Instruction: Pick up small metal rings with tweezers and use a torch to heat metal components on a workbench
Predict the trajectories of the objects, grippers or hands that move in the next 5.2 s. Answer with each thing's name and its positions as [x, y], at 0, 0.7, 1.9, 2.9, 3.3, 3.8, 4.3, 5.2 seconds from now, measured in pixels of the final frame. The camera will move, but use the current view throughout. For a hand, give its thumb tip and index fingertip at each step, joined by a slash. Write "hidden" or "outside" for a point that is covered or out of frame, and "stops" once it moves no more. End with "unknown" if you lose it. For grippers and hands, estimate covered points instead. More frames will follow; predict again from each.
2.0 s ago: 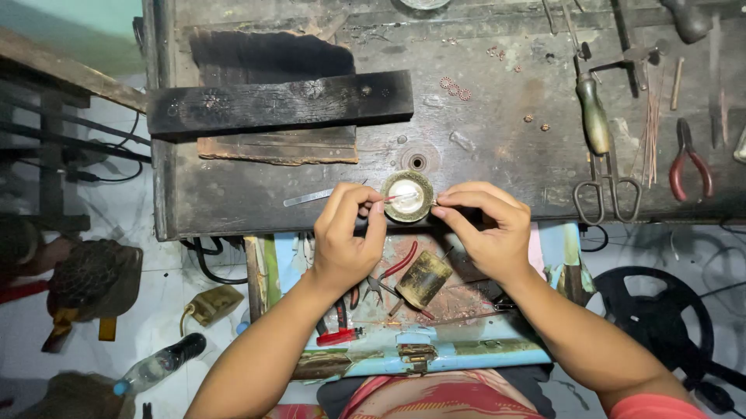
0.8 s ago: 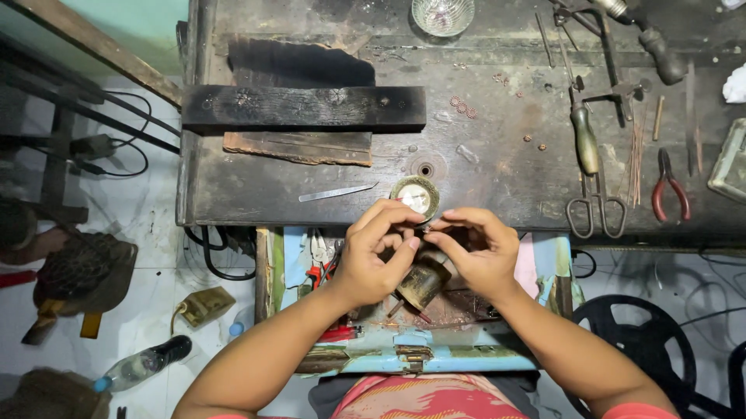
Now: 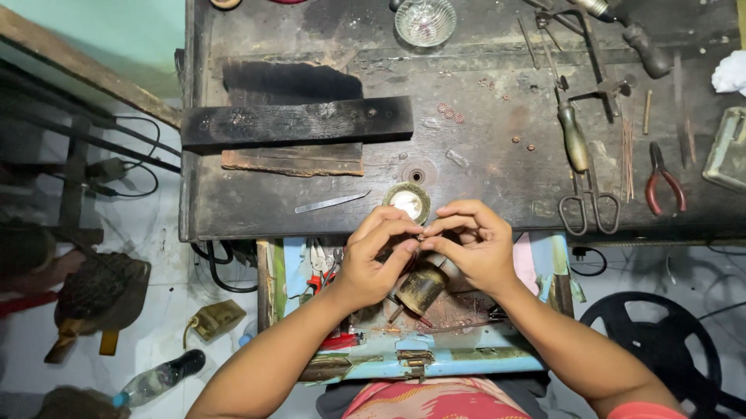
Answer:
small copper filigree ring: [421, 237] hidden hidden [388, 112] stops
left hand: [412, 240]/[419, 229] [384, 180]/[388, 175] [382, 118]/[378, 111] [376, 121]/[378, 104] [367, 169]/[365, 151] [386, 122]/[385, 104] [388, 119]/[386, 109] [363, 182]/[368, 170]
right hand: [422, 241]/[437, 212] [430, 219]/[449, 193] [436, 214]/[451, 188] [438, 213]/[452, 189] [479, 180]/[492, 167] [492, 166]/[508, 156] [490, 166]/[508, 154] [513, 163]/[543, 139]

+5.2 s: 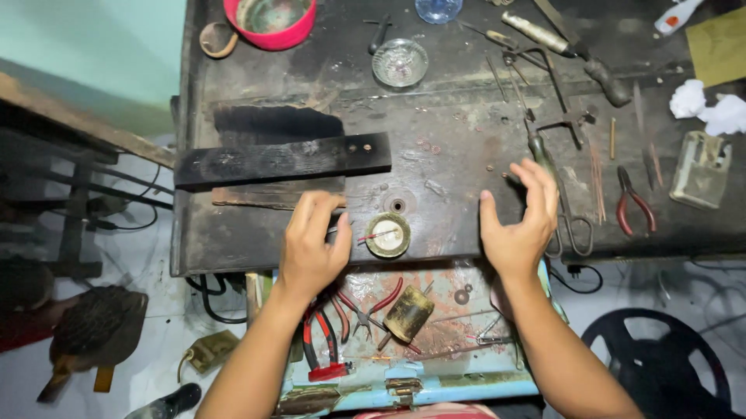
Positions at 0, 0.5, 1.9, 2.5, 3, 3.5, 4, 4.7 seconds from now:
small copper filigree ring: [490, 168] [490, 168] [414, 234] stops
left hand: [343, 215]/[346, 203] [351, 231]/[350, 218] [356, 243]/[360, 243] [359, 244]/[361, 247] [359, 245]/[361, 248] [355, 242]/[358, 242] [359, 244]/[361, 247] [358, 245]/[360, 249]
right hand: [485, 191]/[509, 169] [486, 179]/[497, 161] [419, 240]/[417, 228] [422, 235]/[422, 224] [419, 235]/[420, 224] stops

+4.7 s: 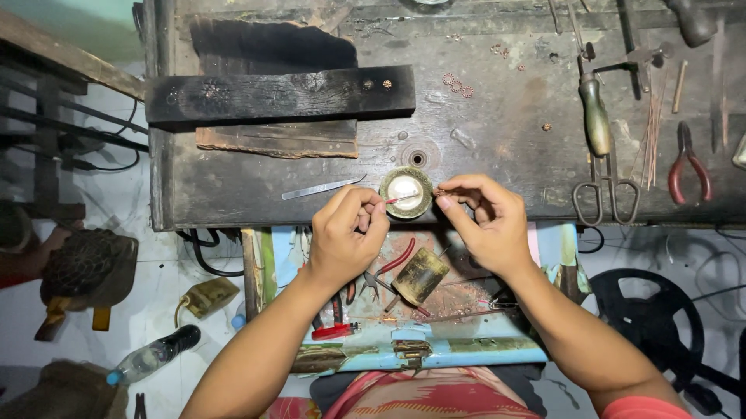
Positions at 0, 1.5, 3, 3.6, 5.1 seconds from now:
right hand: [441, 197]/[444, 184] [436, 208]/[439, 195] stops

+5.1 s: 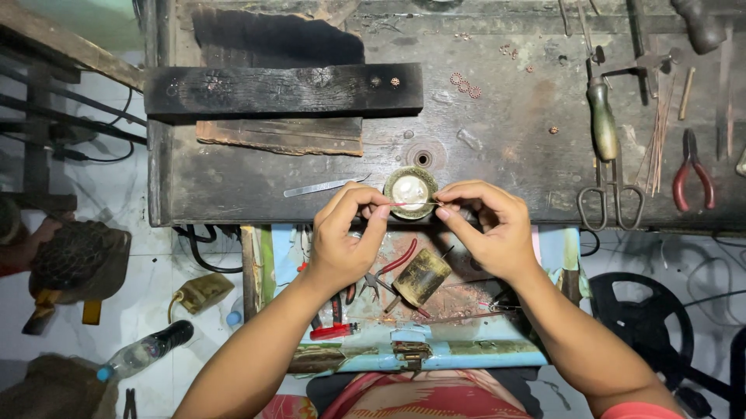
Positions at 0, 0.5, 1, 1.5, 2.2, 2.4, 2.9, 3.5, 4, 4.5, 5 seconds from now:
small copper filigree ring: [438, 204] [435, 206] [435, 207] [441, 198] [450, 193] [450, 194] [450, 194] [444, 199] [440, 202] stops
right hand: [438, 208]/[442, 201] [440, 211]/[443, 199] [440, 209]/[441, 199] [444, 206]/[445, 195] [449, 198]/[452, 187] [450, 199]/[454, 189] [448, 199]/[454, 189] [444, 204]/[452, 193] [441, 207]/[447, 200] stops

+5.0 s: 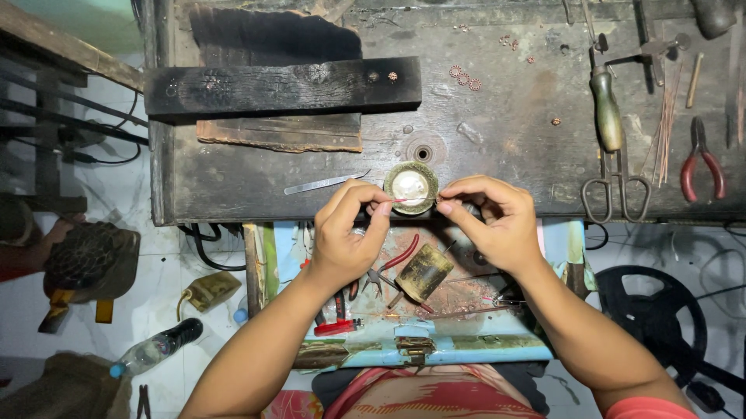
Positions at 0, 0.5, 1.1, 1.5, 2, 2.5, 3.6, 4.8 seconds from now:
thin red-handled applicator stick: [403, 200] [404, 201] [405, 201] [406, 200] [406, 202] [406, 203] [402, 202] [391, 191]
left hand: [385, 201]/[387, 201] [385, 200]/[386, 201] [386, 201]/[388, 201] [387, 202]/[389, 200] [387, 203]/[389, 201] [388, 203]/[390, 201] [382, 202]/[386, 203] [377, 198]/[373, 188]

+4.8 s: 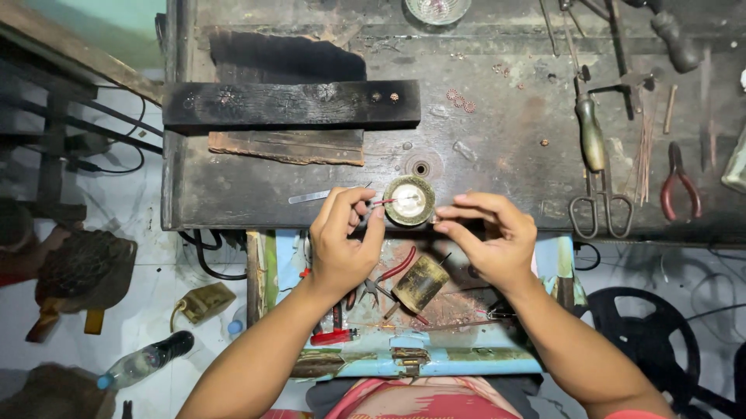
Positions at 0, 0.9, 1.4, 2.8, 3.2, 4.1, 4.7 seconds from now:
small copper filigree ring: [435, 219] [425, 239] [422, 241] hidden hidden [378, 98] hidden
left hand: [376, 208]/[373, 198] [415, 243]/[420, 233] [416, 243]/[419, 235] [371, 172]/[372, 166] [369, 101]/[364, 94] stops
right hand: [436, 221]/[451, 201] [429, 241]/[447, 205] [420, 247]/[438, 202] [441, 212]/[456, 183] stops

